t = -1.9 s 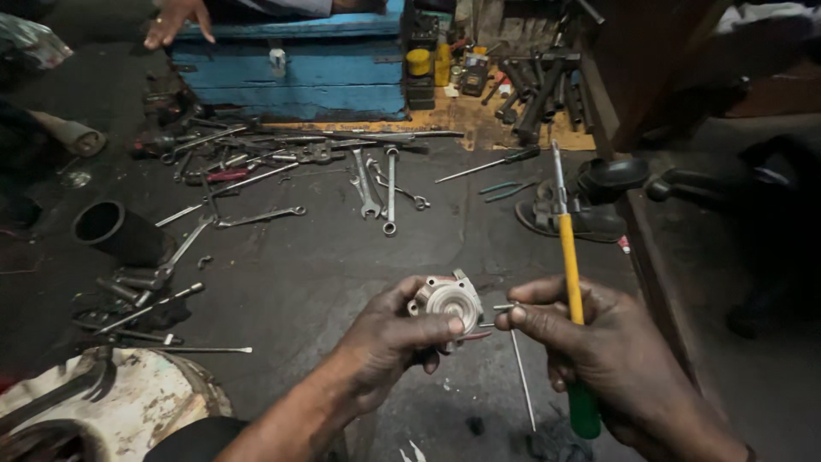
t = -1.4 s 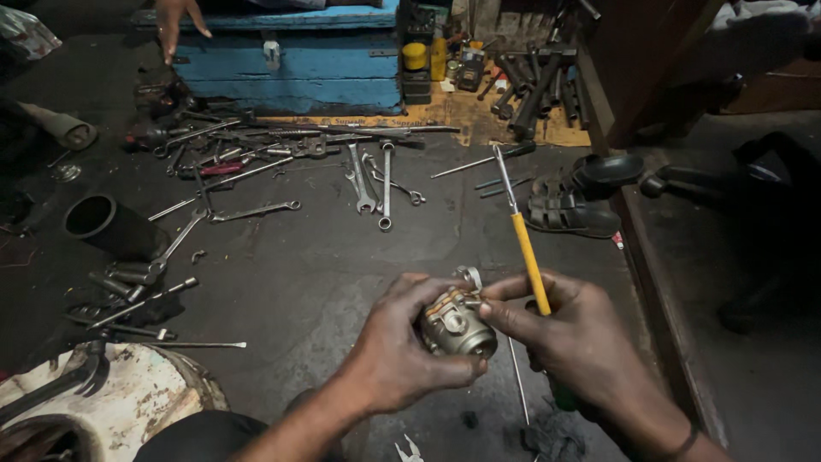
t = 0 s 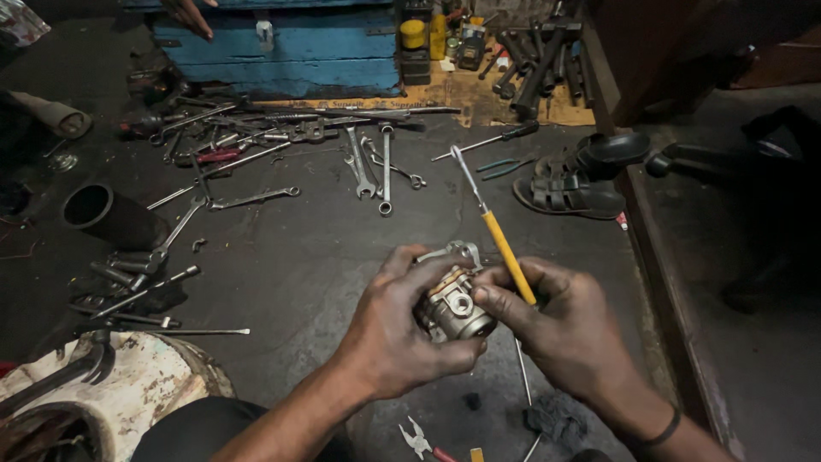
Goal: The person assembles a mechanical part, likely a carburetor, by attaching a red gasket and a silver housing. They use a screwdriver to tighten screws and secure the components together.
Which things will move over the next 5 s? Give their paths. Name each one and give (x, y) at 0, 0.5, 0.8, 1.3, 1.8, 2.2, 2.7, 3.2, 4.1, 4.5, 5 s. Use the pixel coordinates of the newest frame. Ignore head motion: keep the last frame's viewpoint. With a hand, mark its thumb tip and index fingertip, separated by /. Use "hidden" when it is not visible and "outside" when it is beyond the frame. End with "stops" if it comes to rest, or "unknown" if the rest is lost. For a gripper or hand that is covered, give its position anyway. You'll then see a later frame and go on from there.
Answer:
silver carburetor housing: (455, 305) (452, 290) (445, 286) (360, 244) (362, 242) (365, 244) (361, 244) (354, 231) (350, 226) (350, 231) (353, 235)
yellow screwdriver with green handle: (514, 268) (525, 282) (517, 270) (488, 298) (489, 297) (487, 293) (481, 313) (476, 268) (477, 274) (468, 287) (477, 281)
left hand: (471, 348)/(461, 258) (469, 336)/(460, 250) (465, 324)/(445, 247) (389, 271)/(357, 209) (388, 266)/(355, 211) (388, 269)/(356, 208) (389, 270)/(359, 203) (391, 252)/(351, 194) (386, 249)/(344, 195) (384, 252)/(344, 199) (387, 255)/(341, 202)
right hand: (486, 299)/(484, 288) (480, 288)/(476, 291) (488, 284)/(483, 274) (522, 352)/(508, 290) (515, 348)/(495, 286) (518, 348)/(499, 289) (502, 346)/(486, 298) (523, 321)/(524, 281) (527, 322)/(548, 305) (519, 338)/(542, 308) (532, 321)/(546, 306)

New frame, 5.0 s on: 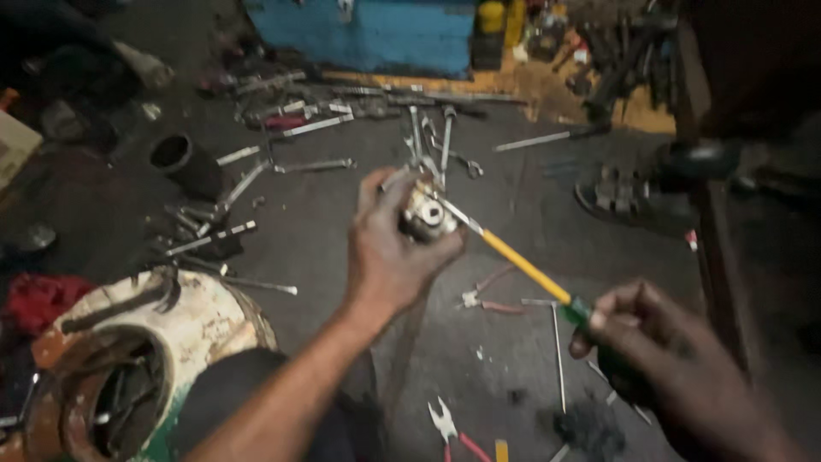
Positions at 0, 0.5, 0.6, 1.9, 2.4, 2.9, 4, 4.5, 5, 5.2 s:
silver carburetor housing: (428, 212) (428, 214) (417, 210) (412, 215) (413, 219) (421, 213) (440, 201) stops
yellow screwdriver with green handle: (539, 278) (545, 287) (560, 262) (543, 278) (530, 291) (531, 280) (544, 270) (541, 276) (538, 285) (543, 274)
left hand: (459, 236)/(422, 178) (455, 234)/(424, 181) (449, 228)/(419, 185) (444, 239)/(410, 195) (448, 240)/(410, 195) (455, 235)/(416, 188) (469, 227)/(439, 176) (467, 228)/(439, 174) (467, 229)/(439, 181) (468, 228)/(434, 178)
right hand: (594, 328)/(610, 315) (601, 314)/(609, 296) (628, 300)/(630, 274) (599, 334)/(608, 304) (585, 349)/(607, 322) (573, 332)/(598, 304) (584, 326)/(607, 307) (583, 336)/(605, 315) (579, 322)/(594, 312) (583, 332)/(606, 313)

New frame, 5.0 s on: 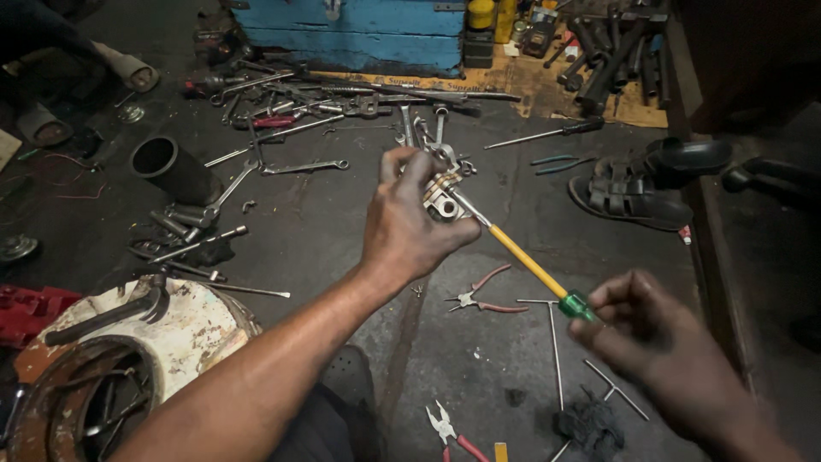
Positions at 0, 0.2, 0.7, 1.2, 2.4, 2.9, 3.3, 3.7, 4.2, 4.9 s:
right hand: (585, 313)/(599, 302) (588, 323)/(611, 303) (589, 325)/(610, 306) (593, 322)/(616, 319) (577, 313)/(590, 302) (583, 313)/(590, 306) (581, 303)/(575, 305) (571, 314)/(582, 288) (576, 312)/(589, 286) (575, 312)/(592, 286)

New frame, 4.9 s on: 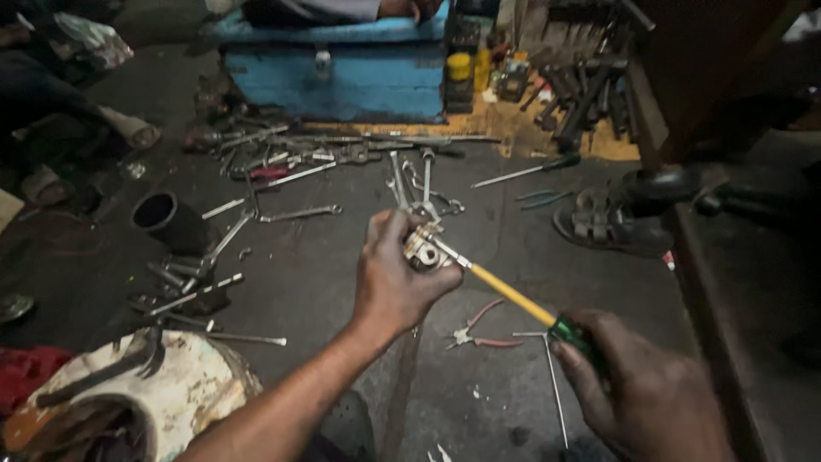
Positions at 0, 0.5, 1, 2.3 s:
left hand: (453, 266)/(421, 227) (454, 267)/(424, 228) (455, 270)/(434, 225) (422, 235)/(417, 214)
right hand: (561, 348)/(575, 321) (558, 349)/(566, 316) (549, 353)/(554, 314) (564, 358)/(559, 331)

